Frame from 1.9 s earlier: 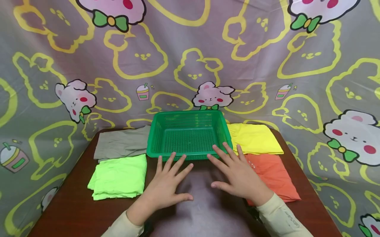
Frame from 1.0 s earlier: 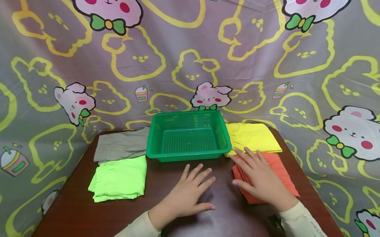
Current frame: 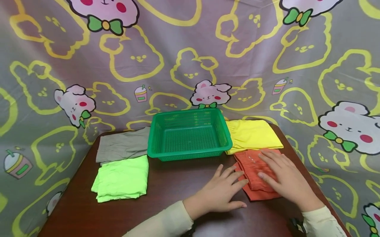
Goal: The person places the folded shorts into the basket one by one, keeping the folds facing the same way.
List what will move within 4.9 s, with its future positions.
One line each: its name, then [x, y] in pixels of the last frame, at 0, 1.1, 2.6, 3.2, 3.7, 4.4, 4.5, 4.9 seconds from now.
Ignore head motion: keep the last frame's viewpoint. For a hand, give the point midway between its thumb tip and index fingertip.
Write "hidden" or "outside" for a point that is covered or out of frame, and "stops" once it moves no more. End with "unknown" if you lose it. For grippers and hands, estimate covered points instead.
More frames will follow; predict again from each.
folded orange shorts: [265, 173] [265, 173] [263, 175] [260, 176] [255, 179] [250, 180] [248, 180] [245, 181]
left hand: [248, 194] [265, 188] [264, 191] [261, 193] [256, 195] [248, 197] [247, 198] [243, 198]
right hand: [259, 165] [271, 164] [269, 173] [266, 174] [261, 176] [255, 178] [254, 178] [251, 179]

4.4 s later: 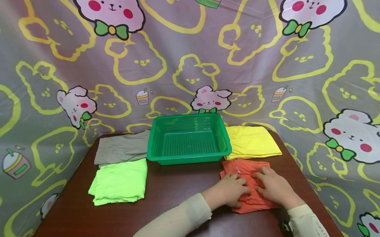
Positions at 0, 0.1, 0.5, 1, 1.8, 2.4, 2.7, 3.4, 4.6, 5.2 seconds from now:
folded orange shorts: [249, 184] [248, 184] [245, 186] [240, 187] [232, 188] [228, 188] [226, 188] [222, 188] [213, 189] [207, 189]
left hand: [247, 202] [245, 203] [242, 203] [237, 204] [228, 205] [222, 205] [220, 205] [216, 206] [206, 206] [200, 206]
right hand: [254, 183] [253, 184] [250, 184] [246, 185] [238, 186] [233, 187] [231, 187] [227, 187] [218, 188] [213, 189]

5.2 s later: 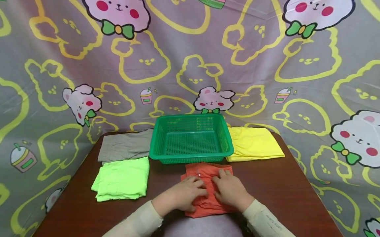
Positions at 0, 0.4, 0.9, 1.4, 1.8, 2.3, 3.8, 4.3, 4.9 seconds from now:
folded orange shorts: [209, 188] [204, 188] [198, 188] stops
left hand: [202, 205] [196, 204] [190, 204] [187, 204] [186, 204] [187, 205] [186, 187] [178, 178] [179, 178]
right hand: [214, 188] [209, 187] [204, 186] [201, 186] [200, 186] [202, 187] [204, 183] [207, 179] [215, 182]

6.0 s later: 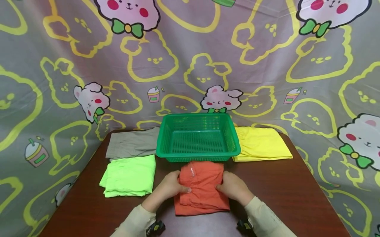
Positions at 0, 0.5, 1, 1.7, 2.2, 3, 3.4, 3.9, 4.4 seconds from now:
folded orange shorts: [202, 188] [201, 186] [200, 186] [200, 186] [202, 187] [201, 184] [202, 186] [202, 183] [200, 180]
left hand: [187, 184] [187, 180] [184, 176] [182, 172] [182, 174] [185, 174] [187, 173] [185, 171] [182, 167]
right hand: [219, 186] [217, 180] [217, 178] [215, 176] [215, 176] [217, 172] [217, 171] [218, 170] [217, 166]

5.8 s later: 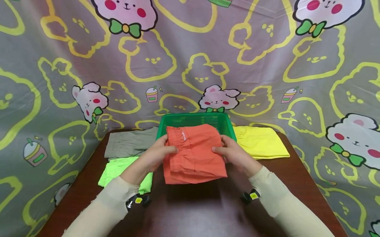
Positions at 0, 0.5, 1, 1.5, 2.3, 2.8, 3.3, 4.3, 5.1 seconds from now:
folded orange shorts: [195, 154] [195, 146] [195, 138] [195, 133] [195, 129] [194, 130] [194, 131] [195, 134] [197, 135]
left hand: [178, 143] [179, 136] [180, 128] [181, 123] [182, 119] [181, 121] [183, 122] [184, 127] [182, 128]
right hand: [212, 142] [212, 137] [211, 131] [211, 126] [209, 122] [209, 123] [209, 126] [211, 129] [213, 131]

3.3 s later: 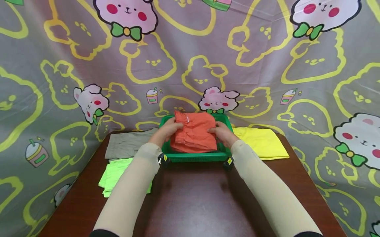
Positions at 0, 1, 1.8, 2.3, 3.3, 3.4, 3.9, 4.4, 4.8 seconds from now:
folded orange shorts: [194, 132] [195, 135] [197, 136] [196, 137] [197, 139] stops
left hand: [183, 123] [183, 128] [182, 129] [184, 133] [184, 136] [184, 137] [182, 137] stops
right hand: [209, 127] [210, 130] [213, 132] [213, 134] [213, 137] [213, 137] [214, 137] [216, 142] [214, 142]

